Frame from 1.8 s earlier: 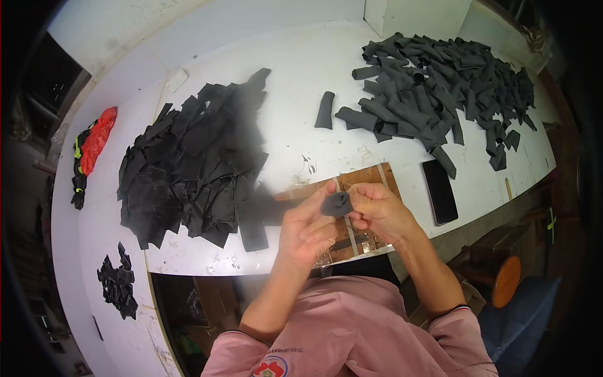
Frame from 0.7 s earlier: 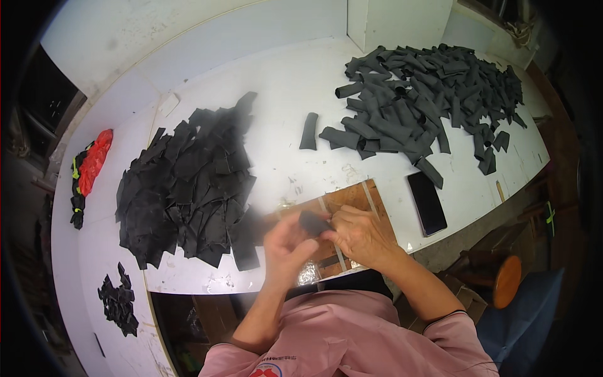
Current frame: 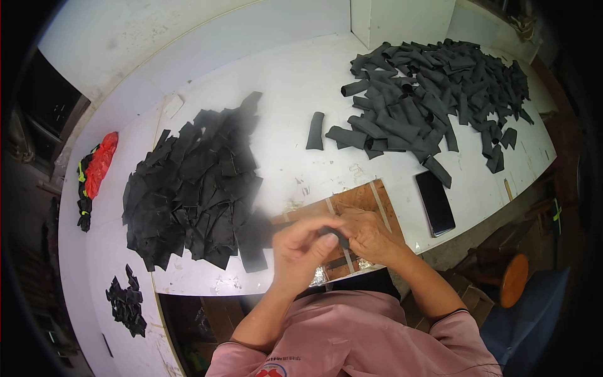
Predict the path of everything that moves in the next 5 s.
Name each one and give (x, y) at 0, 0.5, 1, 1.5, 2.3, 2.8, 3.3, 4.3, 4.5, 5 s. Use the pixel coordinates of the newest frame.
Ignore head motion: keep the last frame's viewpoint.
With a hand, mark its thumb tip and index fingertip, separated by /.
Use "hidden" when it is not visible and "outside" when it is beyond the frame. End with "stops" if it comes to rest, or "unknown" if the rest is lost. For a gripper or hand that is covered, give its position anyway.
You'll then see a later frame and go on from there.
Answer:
dark gray fabric sleeve: (334, 236) (327, 233) (327, 202) hidden hidden hidden hidden hidden hidden hidden
dark gray fabric sleeve: (268, 236) (268, 236) (268, 236) (289, 234) (311, 229) (311, 243) (315, 239) (300, 251) (294, 253) (283, 241)
left hand: (340, 238)/(341, 222) (312, 237)/(314, 228) (289, 212)/(290, 201) (280, 217)/(277, 215) (301, 226)/(295, 231) (271, 247)/(275, 243) (287, 272)/(287, 264) (298, 272)/(297, 268) (294, 265)/(293, 262) (294, 261)/(291, 253)
right hand: (340, 236)/(335, 228) (333, 240)/(337, 234) (336, 247)/(346, 240) (327, 265)/(328, 271) (290, 271)/(288, 270) (294, 251)/(294, 246) (301, 245)/(297, 255) (293, 277)/(294, 267) (299, 270)/(302, 261) (310, 259)/(310, 256)

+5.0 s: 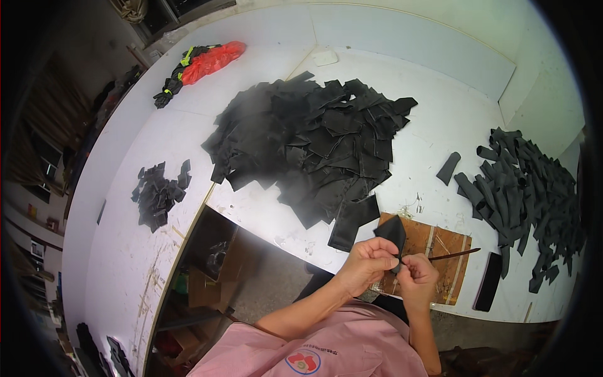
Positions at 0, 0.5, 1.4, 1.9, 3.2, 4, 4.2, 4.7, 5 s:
dark gray fabric sleeve: (392, 238) (414, 249) (443, 263) (428, 236) (433, 254) (418, 248) (418, 254) (444, 245) (458, 239)
left hand: (394, 260)/(394, 252) (399, 264)/(405, 252) (458, 246)/(482, 235) (430, 228)/(446, 220) (461, 261)/(463, 251) (439, 230)/(443, 230) (439, 232)/(442, 234) (275, 184)/(253, 170) (271, 170)/(254, 165)
right hand: (399, 266)/(402, 264) (418, 261)/(412, 267) (482, 244)/(475, 260) (451, 236)/(444, 248) (444, 264)/(448, 263) (434, 263)/(442, 266) (429, 262)/(436, 265) (507, 219)/(488, 217) (466, 250)/(453, 253)

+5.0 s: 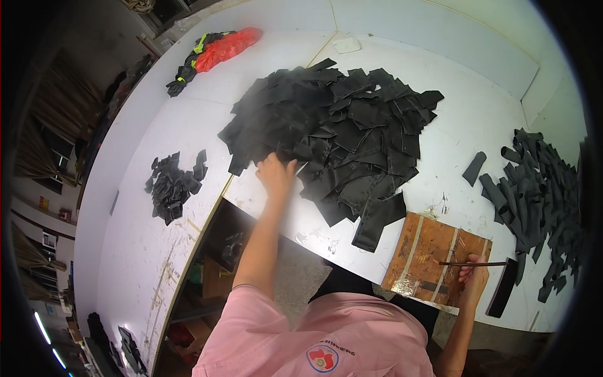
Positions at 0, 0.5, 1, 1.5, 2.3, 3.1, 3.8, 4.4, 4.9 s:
dark gray fabric sleeve: (477, 244) (499, 236) stops
bunch of black fabric pieces: hidden hidden (285, 130) (287, 125) (284, 125) (280, 129) (424, 240) (424, 239) (414, 246)
left hand: (293, 162)/(274, 157) (283, 157)/(277, 156) (294, 138)/(279, 139) (297, 130)/(279, 126) (286, 127)/(278, 124) (269, 118)/(259, 117) (424, 234)/(417, 220) (430, 245)/(429, 215) (317, 114)/(312, 91)
right hand: (486, 256)/(472, 257) (476, 260)/(468, 260) (472, 259)/(464, 262) (471, 260)/(464, 262) (470, 259)/(463, 264) (469, 259)/(462, 264) (464, 258)/(459, 261) (463, 261)/(458, 263) (464, 265)/(458, 269)

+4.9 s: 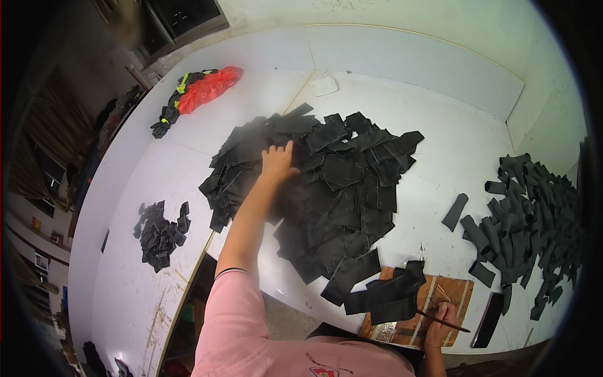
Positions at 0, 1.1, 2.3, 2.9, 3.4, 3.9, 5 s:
bunch of black fabric pieces: hidden hidden (225, 150) (241, 140) (247, 144) (337, 189) (392, 258)
left hand: (293, 165)/(287, 141) (259, 159)/(236, 151) (223, 158)/(217, 159) (244, 156)/(244, 149) (236, 152)/(237, 149) (327, 199)/(329, 183) (330, 165)/(324, 160)

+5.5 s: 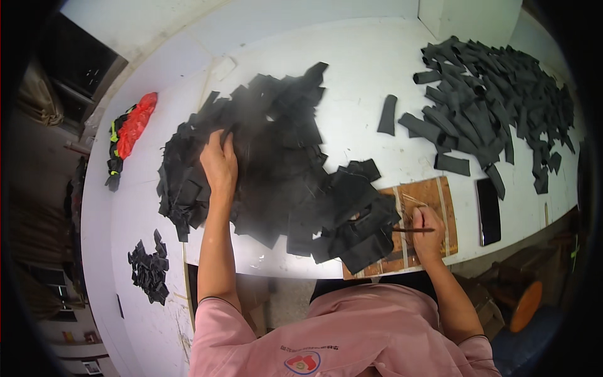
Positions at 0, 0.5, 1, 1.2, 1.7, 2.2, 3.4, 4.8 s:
dark gray fabric sleeve: hidden hidden (345, 236) (356, 248) (372, 270) (379, 295) (379, 292) (386, 252)
left hand: (231, 137)/(226, 133) (317, 224)/(315, 199) (324, 241)/(325, 237) (340, 262)/(340, 260) (348, 267)/(357, 250) (370, 283)/(370, 279) (364, 280)/(366, 281) (374, 266)/(377, 255)
right hand: (418, 212)/(418, 216) (419, 211)/(420, 215) (381, 259)/(375, 253) (368, 260)/(364, 253) (379, 276)/(390, 278) (381, 293)/(389, 286) (382, 288)/(380, 285) (393, 269)/(392, 272)

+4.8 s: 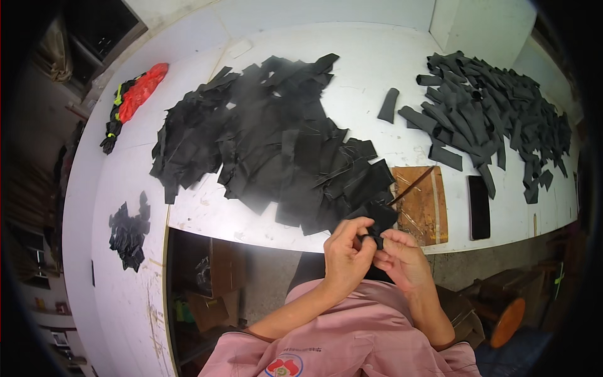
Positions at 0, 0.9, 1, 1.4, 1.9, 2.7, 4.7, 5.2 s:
dark gray fabric sleeve: (378, 222) (403, 176) (400, 179) (409, 180) (407, 179) (389, 180) hidden hidden
dark gray fabric sleeve: hidden hidden hidden hidden hidden hidden (374, 220) (368, 232)
left hand: (364, 237)/(369, 225) (385, 161)/(411, 149) (382, 171)/(400, 165) (403, 186)/(407, 167) (426, 195)/(422, 183) (358, 168)/(364, 160) (366, 222)/(365, 217) (354, 220)/(359, 206)
right hand: (384, 240)/(384, 244) (426, 159)/(420, 175) (412, 173)/(407, 187) (414, 186)/(412, 179) (406, 202)/(411, 199) (402, 200)/(414, 205) (376, 228)/(380, 219) (375, 231)/(373, 233)

